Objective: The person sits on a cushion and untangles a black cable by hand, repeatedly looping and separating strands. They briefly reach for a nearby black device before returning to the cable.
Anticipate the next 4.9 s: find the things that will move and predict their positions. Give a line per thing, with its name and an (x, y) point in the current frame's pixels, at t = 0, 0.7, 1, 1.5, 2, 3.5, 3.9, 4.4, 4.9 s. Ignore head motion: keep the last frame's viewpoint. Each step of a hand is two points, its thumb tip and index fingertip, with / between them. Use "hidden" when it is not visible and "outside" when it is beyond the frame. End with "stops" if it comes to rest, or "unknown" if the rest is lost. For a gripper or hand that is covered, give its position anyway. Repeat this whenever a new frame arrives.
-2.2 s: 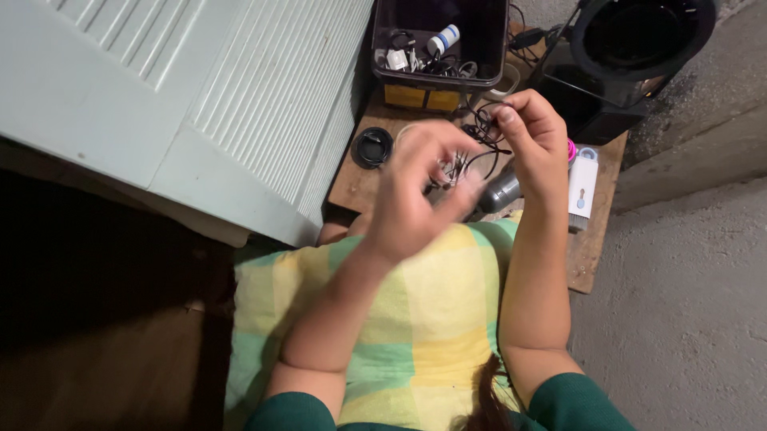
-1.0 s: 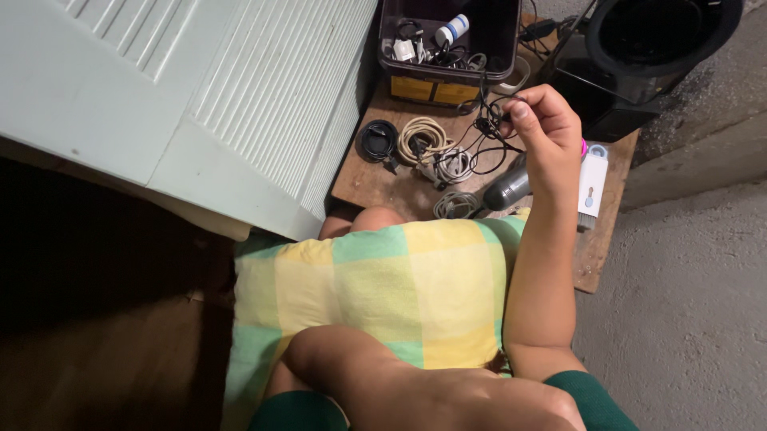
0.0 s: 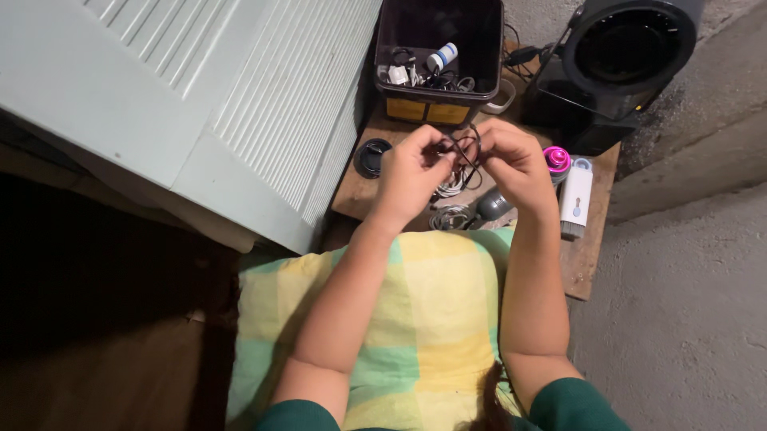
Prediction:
tangled black earphone cable: (461, 150) (434, 140) (435, 134) (452, 147) (449, 141) (420, 139) (427, 146) stops
left hand: (453, 155)/(445, 147) (427, 135)/(443, 125) (425, 128)/(426, 96) (446, 162)/(459, 112) (446, 148)/(441, 92) (434, 135)/(393, 74) (441, 145)/(418, 85) (404, 123)/(406, 94) (416, 129)/(401, 92)
right hand: (480, 161)/(471, 158) (462, 154)/(459, 137) (471, 151)/(464, 129) (452, 166)/(454, 136) (475, 155)/(468, 140) (480, 140)/(486, 136) (447, 173)/(456, 160) (474, 145)/(486, 138) (475, 154)/(487, 138)

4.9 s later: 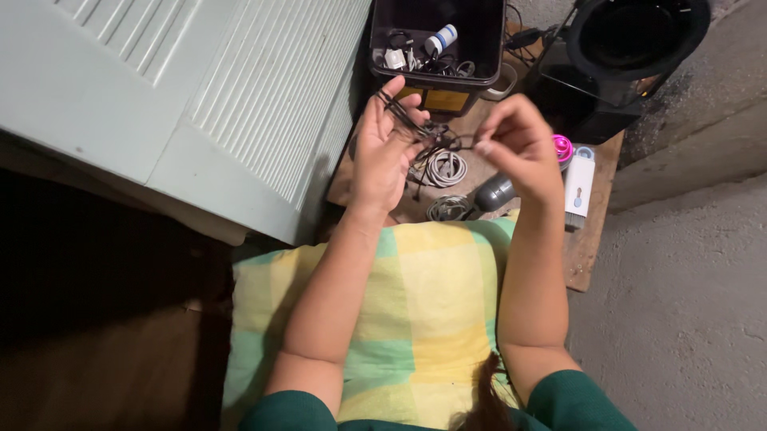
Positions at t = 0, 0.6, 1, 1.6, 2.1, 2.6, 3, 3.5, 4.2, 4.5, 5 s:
tangled black earphone cable: (433, 134) (430, 144) (439, 139) (467, 136) (452, 142) (444, 154) (447, 136) (464, 132) (414, 152) (426, 153) (418, 147)
left hand: (417, 119)/(401, 81) (390, 108)/(401, 81) (404, 117)/(402, 83) (461, 157)/(461, 138) (425, 140)/(427, 133) (395, 113)/(415, 125) (350, 107)/(420, 115) (432, 131)/(443, 108) (408, 127)/(413, 128) (423, 128)/(426, 128) (409, 124)/(414, 123)
right hand: (477, 145)/(490, 128) (444, 175)/(454, 160) (453, 163)/(466, 151) (473, 135)/(472, 113) (500, 148)/(474, 123) (441, 180)/(441, 135) (464, 146)/(460, 128) (472, 141)/(465, 118) (679, 91)/(696, 72) (639, 92)/(635, 72) (615, 105)/(621, 78)

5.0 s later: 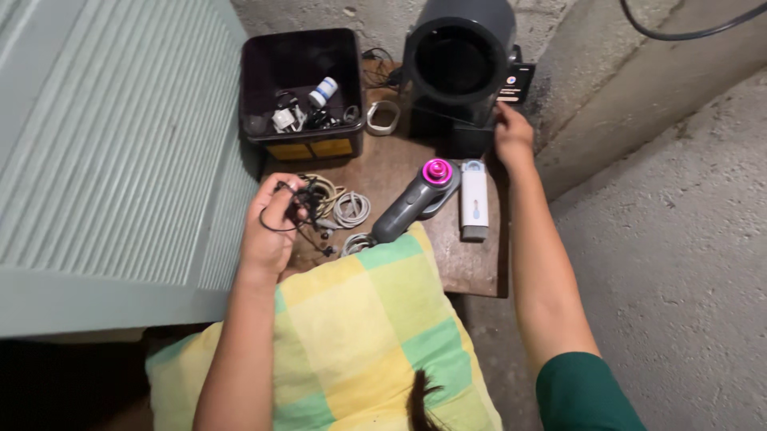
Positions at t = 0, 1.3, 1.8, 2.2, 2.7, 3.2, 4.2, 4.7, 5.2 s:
tangled black earphone cable: (303, 204) (296, 195) (330, 196) (323, 178) (314, 185) (314, 185) (311, 191) (326, 183) (309, 174)
left hand: (288, 185)/(294, 183) (287, 178)/(292, 177) (328, 184)/(330, 174) (320, 181)/(319, 161) (310, 194)/(310, 174) (315, 194)/(315, 175) (318, 187)/(315, 173) (322, 186)/(319, 176) (295, 174)/(289, 179)
right hand: (500, 117)/(498, 92) (490, 114)/(493, 95) (452, 89)/(462, 61) (325, 155)/(318, 142) (482, 120)/(487, 101) (490, 121)/(508, 97) (317, 189)/(308, 176) (377, 150)/(373, 150) (329, 173)/(328, 168)

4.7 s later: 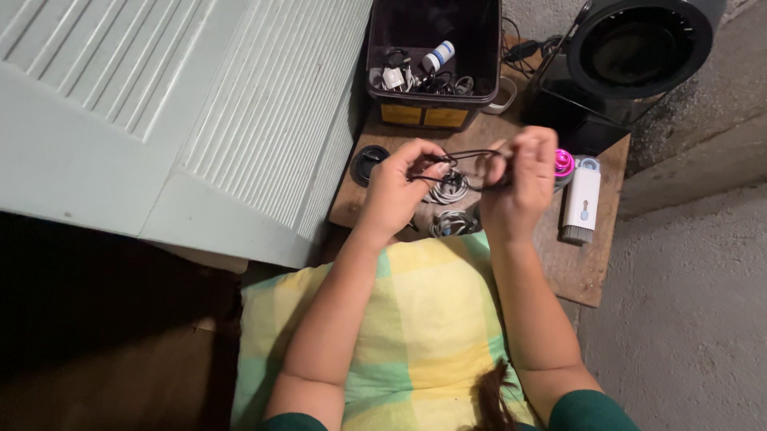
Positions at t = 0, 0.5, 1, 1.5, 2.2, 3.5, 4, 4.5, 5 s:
tangled black earphone cable: (455, 168) (436, 156) (442, 156) (464, 155) (459, 162) (449, 157) (440, 158) (441, 158) (434, 164)
left hand: (447, 170)/(444, 159) (425, 154)/(418, 157) (431, 195)/(453, 133) (449, 174)/(450, 157) (445, 170)/(452, 167) (449, 174)/(445, 155) (424, 150)/(425, 151) (415, 146)/(424, 152) (412, 147)/(429, 151)
right hand: (527, 143)/(521, 143) (454, 158)/(454, 152) (455, 159)/(458, 153) (521, 140)/(515, 137) (489, 142)/(493, 132) (468, 160)/(475, 142) (455, 167)/(454, 143) (482, 144)/(470, 142) (455, 179)/(444, 144)

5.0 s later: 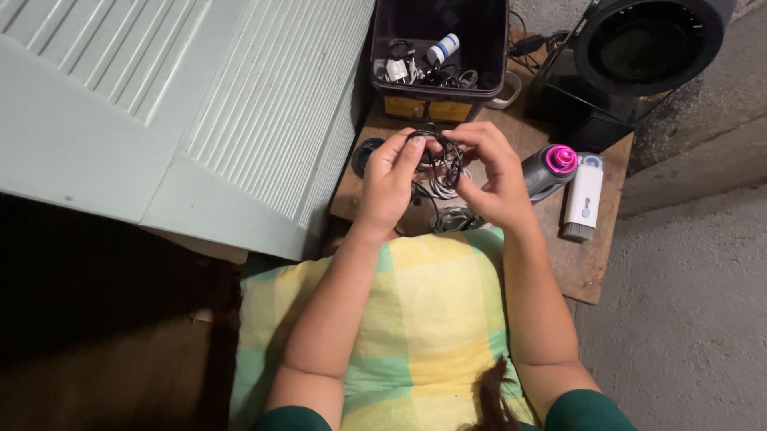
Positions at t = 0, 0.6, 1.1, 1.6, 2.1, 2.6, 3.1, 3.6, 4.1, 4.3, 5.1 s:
tangled black earphone cable: (440, 157) (459, 139) (473, 131) (457, 141) (445, 140) (455, 159) (463, 151) (464, 159) (473, 171) (466, 170) (447, 155)
left hand: (418, 139)/(435, 144) (399, 132)/(428, 134) (438, 156)/(428, 112) (456, 166)/(450, 131) (442, 153)/(432, 116) (452, 169)/(448, 161) (439, 153)/(437, 168) (452, 172)/(441, 132) (446, 186)/(444, 173) (442, 168)/(443, 160) (441, 155)/(438, 139)
right hand: (461, 172)/(452, 137) (524, 132)/(509, 128) (510, 139)/(513, 119) (474, 174)/(469, 137) (452, 175)/(468, 148) (450, 179)/(463, 152) (510, 133)/(520, 130) (511, 142)/(524, 133) (544, 135)/(553, 139) (543, 134)/(555, 136) (451, 163)/(457, 146)

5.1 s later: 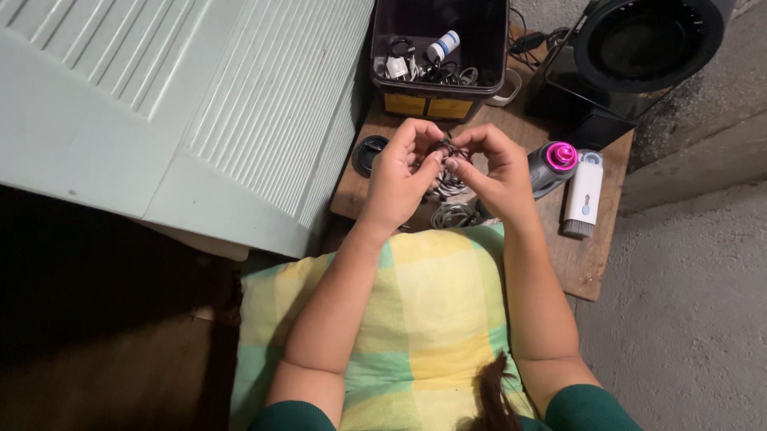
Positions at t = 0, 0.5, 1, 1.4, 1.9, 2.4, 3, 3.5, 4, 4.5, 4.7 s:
tangled black earphone cable: (448, 153) (467, 163) (470, 167) (453, 167) (441, 148) (442, 148) (443, 153) (459, 150) (437, 157) (427, 161) (437, 153)
left hand: (441, 153)/(439, 138) (457, 169)/(449, 162) (465, 174)/(452, 170) (436, 160)/(429, 152) (433, 149)/(439, 146) (456, 163)/(452, 149) (456, 170)/(429, 168) (448, 161)/(420, 162) (446, 150)/(445, 150) (444, 149)/(439, 147) (450, 156)/(447, 149)
right hand: (452, 162)/(458, 145) (504, 135)/(506, 128) (512, 133)/(515, 125) (491, 157)/(486, 148) (467, 154)/(460, 156) (454, 161)/(465, 146) (486, 139)/(494, 133) (552, 120)/(560, 113) (455, 163)/(456, 141) (447, 176)/(455, 164) (449, 169)/(455, 156)

